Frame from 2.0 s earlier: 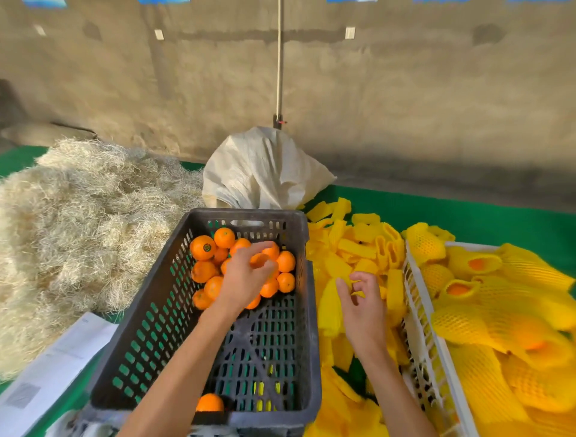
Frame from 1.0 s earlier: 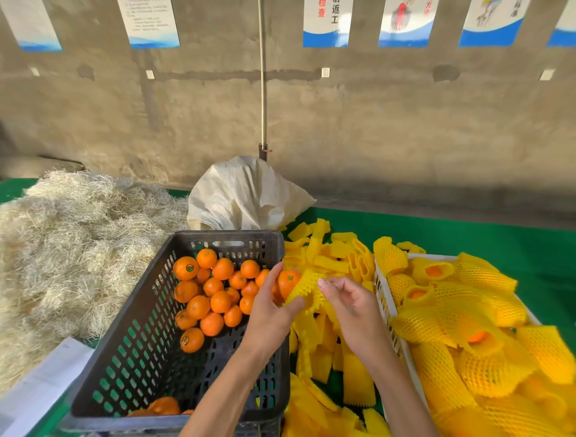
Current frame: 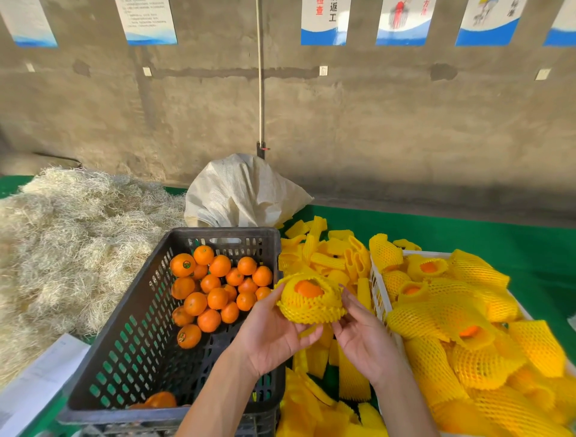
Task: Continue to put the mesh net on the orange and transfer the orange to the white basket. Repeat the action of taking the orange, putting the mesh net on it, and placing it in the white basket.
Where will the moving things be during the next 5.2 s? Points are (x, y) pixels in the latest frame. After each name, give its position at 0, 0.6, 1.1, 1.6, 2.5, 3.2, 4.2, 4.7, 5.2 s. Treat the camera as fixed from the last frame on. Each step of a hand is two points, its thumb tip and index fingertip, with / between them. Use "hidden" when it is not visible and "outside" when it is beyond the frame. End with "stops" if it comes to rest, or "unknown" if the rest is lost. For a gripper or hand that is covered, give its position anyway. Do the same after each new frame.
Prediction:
orange: (309, 292) (343, 297) (486, 266) hidden hidden hidden hidden hidden hidden
yellow foam mesh net: (311, 303) (341, 298) (480, 264) (467, 267) stops
orange: hidden hidden hidden hidden (235, 273) (235, 275) (284, 266) (306, 289) (300, 288)
yellow foam mesh net: hidden hidden hidden hidden (304, 316) (293, 286) (308, 274) (308, 291) (305, 303)
left hand: (287, 281)/(314, 286) (338, 268)/(348, 274) (405, 268)/(406, 277) (397, 259)/(397, 264) (243, 277)/(236, 278) (245, 282)/(231, 265) (301, 278)/(291, 247) (296, 284)/(310, 284) (292, 281)/(321, 291)
right hand: (338, 296)/(331, 283) (362, 292)/(355, 281) (459, 272)/(512, 252) (437, 269)/(439, 262) (298, 323)/(307, 315) (289, 283)/(295, 276) (321, 275)/(311, 255) (325, 283)/(316, 282) (326, 290)/(314, 284)

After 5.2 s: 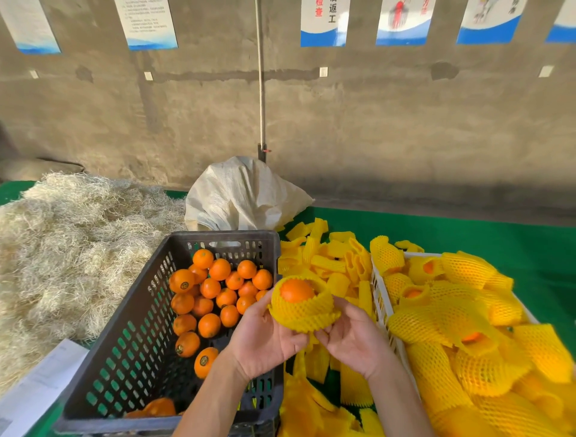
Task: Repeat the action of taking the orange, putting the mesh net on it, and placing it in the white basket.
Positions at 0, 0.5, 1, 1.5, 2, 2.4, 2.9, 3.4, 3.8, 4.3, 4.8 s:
orange: (298, 293) (331, 285) (467, 249) hidden hidden hidden hidden hidden hidden hidden hidden
yellow foam mesh net: (304, 307) (330, 285) (463, 246) (437, 269) stops
orange: (247, 268) (247, 268) (247, 268) (247, 268) (247, 268) (247, 268) (257, 253) (286, 274) (285, 297) (313, 331) (326, 330)
yellow foam mesh net: hidden hidden hidden hidden hidden hidden (318, 277) (308, 265) (316, 297) (314, 329) (327, 329)
left hand: (289, 286)/(319, 296) (327, 266)/(334, 269) (404, 259)/(401, 271) (357, 254)/(350, 258) (286, 252)/(289, 253) (248, 282)/(244, 266) (265, 253)/(249, 246) (297, 270)/(298, 261) (308, 304)/(292, 283) (293, 336)/(304, 330) (304, 314)/(336, 318)
right hand: (325, 295)/(313, 288) (348, 280)/(342, 272) (458, 267)/(481, 236) (427, 260)/(434, 251) (326, 295)/(330, 276) (323, 299)/(327, 287) (324, 262)/(320, 277) (312, 270)/(304, 262) (321, 294)/(317, 284) (324, 305)/(320, 305) (338, 314)/(331, 318)

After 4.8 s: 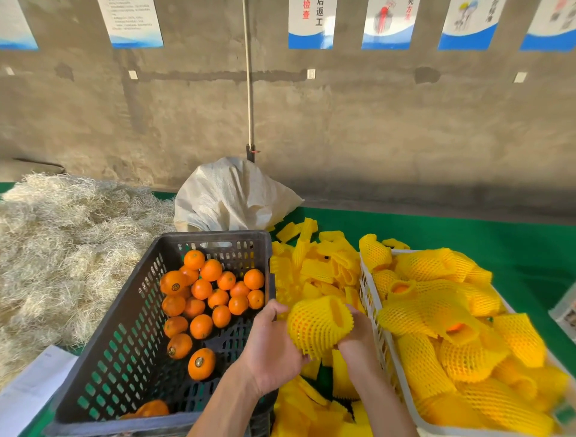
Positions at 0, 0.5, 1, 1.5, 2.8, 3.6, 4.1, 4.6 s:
orange: (319, 325) (412, 322) hidden hidden hidden hidden hidden hidden
yellow foam mesh net: (320, 325) (406, 322) (452, 394) stops
orange with sticker: (202, 363) (202, 363) (202, 363) (202, 363) (202, 363) (202, 365) (216, 299) (266, 306)
yellow foam mesh net: hidden hidden hidden hidden (261, 299) (243, 307) (254, 295) (303, 279)
left hand: (298, 310)/(328, 313) (381, 305)/(391, 310) (448, 365)/(430, 370) (351, 318)/(348, 321) (260, 297)/(272, 293) (210, 360)/(210, 350) (225, 272)/(214, 293) (273, 285)/(272, 292)
right hand: (330, 310)/(324, 314) (396, 322)/(424, 298) (461, 380)/(474, 372) (367, 333)/(365, 330) (271, 290)/(274, 288) (245, 294)/(251, 300) (266, 280)/(264, 272) (300, 276)/(307, 264)

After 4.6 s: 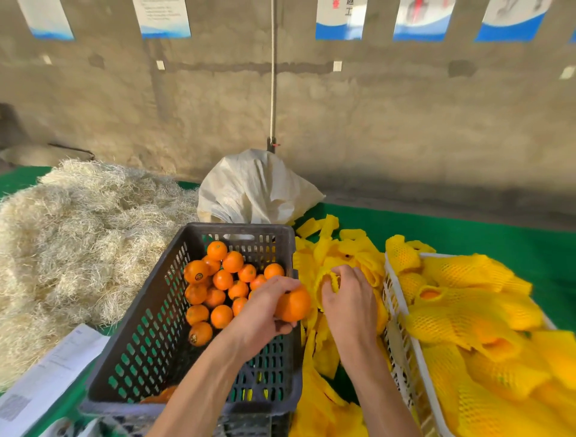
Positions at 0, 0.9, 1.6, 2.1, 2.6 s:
orange with sticker: (292, 304) (337, 299) (329, 302) (307, 286) (327, 291)
yellow foam mesh net: (331, 278) (356, 295) (356, 288) (319, 280) (334, 283)
left hand: (302, 283)/(300, 289) (340, 286)/(339, 290) (349, 297)/(319, 295) (315, 288)/(322, 293) (343, 291)/(323, 277)
right hand: (329, 275)/(336, 263) (334, 298)/(337, 287) (342, 280)/(342, 277) (321, 289)/(329, 266) (354, 295)/(354, 271)

